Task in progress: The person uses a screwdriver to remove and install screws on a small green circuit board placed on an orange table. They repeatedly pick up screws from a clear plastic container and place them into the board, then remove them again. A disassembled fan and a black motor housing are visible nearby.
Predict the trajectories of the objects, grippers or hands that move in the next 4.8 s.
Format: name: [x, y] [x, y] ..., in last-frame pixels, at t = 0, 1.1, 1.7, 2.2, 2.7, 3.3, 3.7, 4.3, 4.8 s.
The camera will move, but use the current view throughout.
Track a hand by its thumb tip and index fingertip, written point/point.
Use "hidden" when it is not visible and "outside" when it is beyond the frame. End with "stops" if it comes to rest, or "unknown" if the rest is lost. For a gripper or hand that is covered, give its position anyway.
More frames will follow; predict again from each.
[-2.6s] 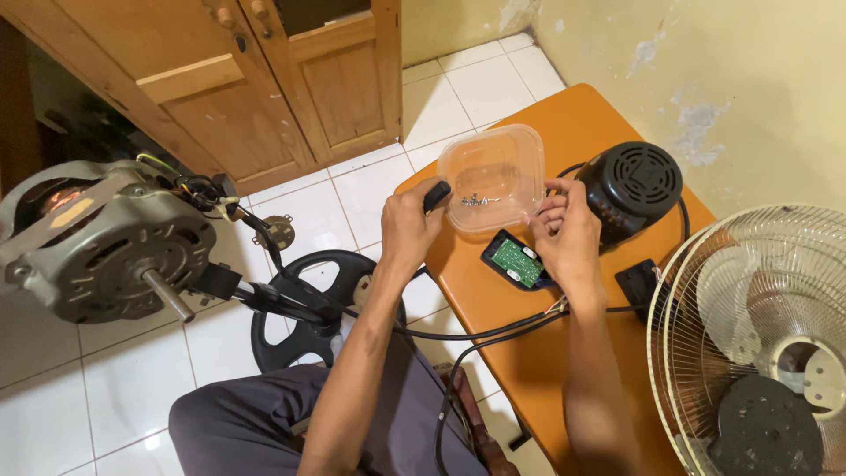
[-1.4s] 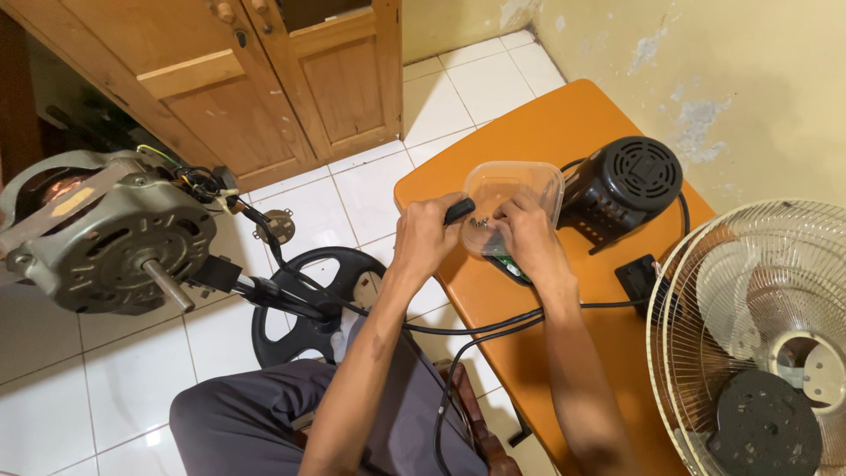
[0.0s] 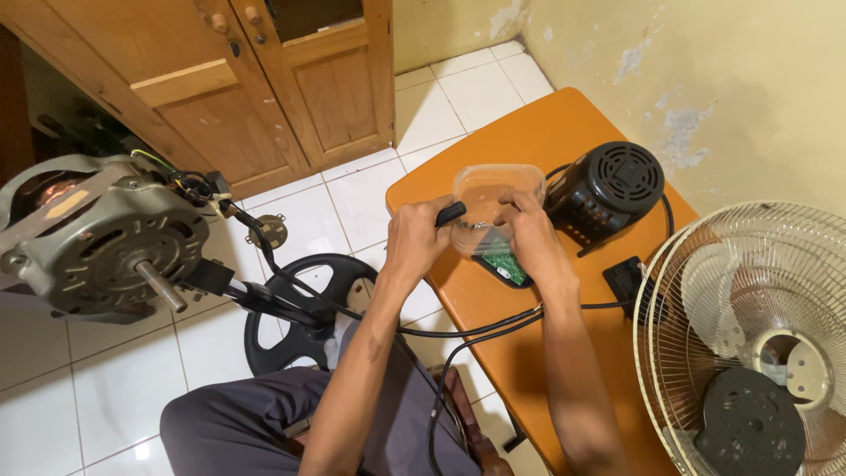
clear plastic container: [497, 206] [503, 208] [506, 209] [506, 213] [499, 208] [498, 209] [499, 211] [480, 197] [465, 194]
black-handled screwdriver: [449, 213] [450, 214] [451, 214] [457, 218] [450, 212] [452, 213] [455, 214] [436, 203] [425, 204]
left hand: [447, 220]/[455, 197] [452, 218]/[458, 205] [456, 217]/[461, 198] [455, 225]/[461, 211] [450, 218]/[454, 204] [447, 220]/[455, 197] [452, 225]/[459, 198] [441, 211]/[444, 198] [441, 203]/[417, 199]
right hand: [523, 234]/[501, 220] [502, 238]/[473, 225] [480, 230]/[474, 219] [484, 231]/[475, 216] [473, 231]/[466, 224] [478, 229]/[473, 222] [479, 235]/[472, 222] [475, 218]/[476, 212] [510, 227]/[513, 219]

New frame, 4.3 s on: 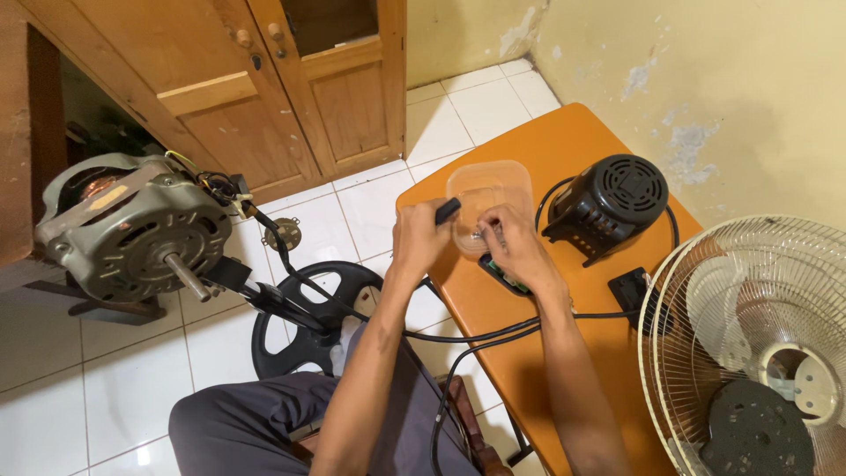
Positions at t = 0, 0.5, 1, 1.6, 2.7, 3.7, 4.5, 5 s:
black-handled screwdriver: [446, 210] [435, 211] [491, 222] [479, 220] [478, 223] [487, 222] [500, 223] [495, 222]
left hand: [450, 218]/[453, 206] [450, 210]/[426, 206] [503, 236]/[507, 215] [496, 237]/[493, 217] [495, 238]/[492, 216] [502, 238]/[498, 217] stops
right hand: [483, 226]/[484, 221] [517, 236]/[521, 228] [529, 266]/[526, 261] [516, 264]/[513, 255] [507, 270]/[501, 263] [510, 268]/[506, 261] [511, 260]/[513, 256] [515, 261]/[505, 252]

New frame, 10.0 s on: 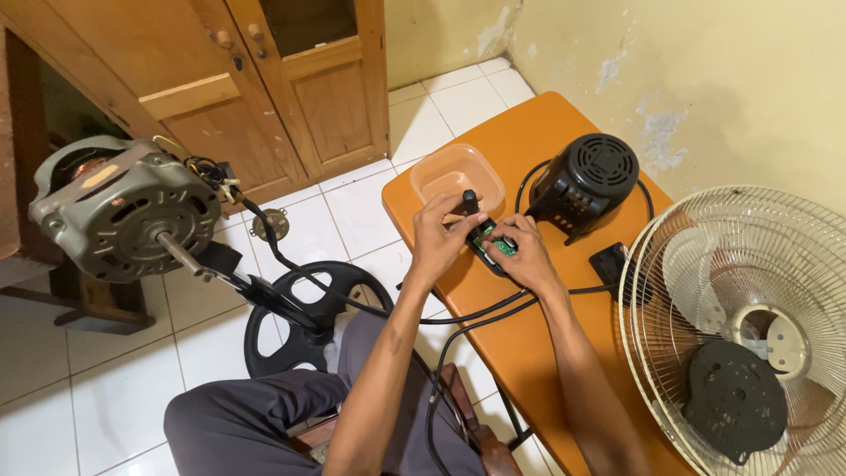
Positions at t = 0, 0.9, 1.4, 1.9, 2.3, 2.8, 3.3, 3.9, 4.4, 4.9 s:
black-handled screwdriver: [471, 204] [471, 208] [475, 211] [477, 213] [479, 215] [482, 218] [489, 216] [481, 216] [485, 218] [477, 214]
left hand: [484, 217]/[478, 198] [484, 222]/[481, 202] [485, 224]/[483, 205] [485, 226]/[485, 207] [489, 228]/[488, 209] [497, 229]/[493, 213] [493, 226]/[495, 203] [495, 225]/[495, 199] [497, 227]/[492, 201] [490, 226]/[483, 195]

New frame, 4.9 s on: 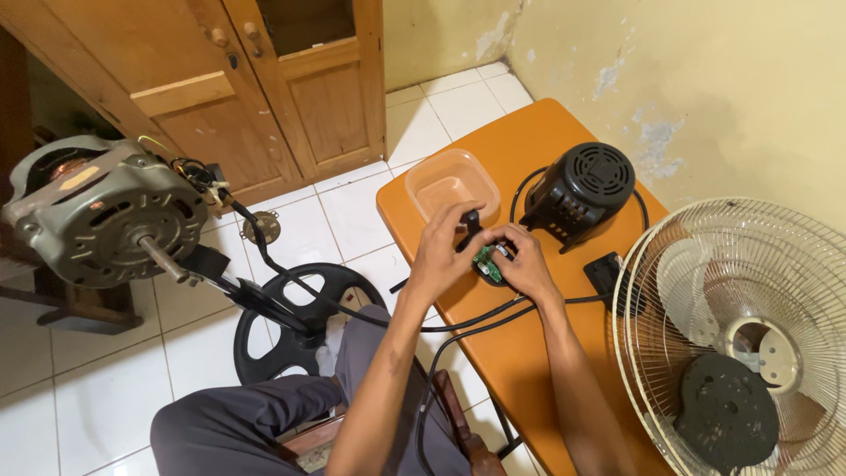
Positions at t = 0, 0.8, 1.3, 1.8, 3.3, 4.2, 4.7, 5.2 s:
black-handled screwdriver: [472, 223] [481, 236] [478, 229] [488, 240] [488, 234] [495, 224] [490, 227] [492, 232]
left hand: [485, 236]/[478, 204] [490, 249]/[490, 220] [491, 238]/[478, 221] [500, 250]/[492, 230] [514, 230]/[491, 245] [505, 230]/[493, 212] [497, 234]/[494, 230] [510, 236]/[497, 241]

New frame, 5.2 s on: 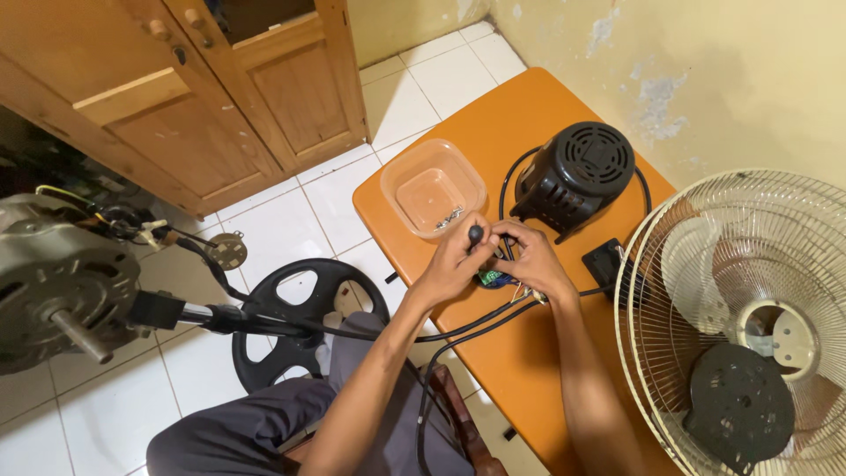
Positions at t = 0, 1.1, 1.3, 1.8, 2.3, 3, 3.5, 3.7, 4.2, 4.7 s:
black-handled screwdriver: [475, 237] [448, 224] [429, 232] [418, 265] [424, 306] [567, 305] [570, 314] [577, 315] [591, 313] [580, 307]
green circuit board in black casing: [493, 266] [488, 256] [484, 261] [485, 277] [477, 253] stops
small black plastic cover: [605, 263] [605, 263] [605, 263] [605, 263] [605, 263] [605, 263] [605, 263] [597, 257] [603, 257] [583, 263]
left hand: [494, 240]/[480, 245] [467, 233]/[461, 215] [436, 232]/[434, 220] [417, 265]/[407, 249] [433, 320]/[417, 310] [466, 332]/[465, 306] [546, 283]/[561, 256] [550, 282]/[581, 248] [577, 268]/[576, 259] [550, 271]/[559, 259]
right hand: [488, 262]/[489, 237] [491, 247]/[488, 237] [488, 250]/[486, 241] [488, 270]/[493, 256] [463, 284]/[437, 281] [549, 306]/[556, 299] [554, 309]/[558, 297] [566, 312]/[580, 287] [578, 308]/[594, 283] [563, 302]/[594, 275]

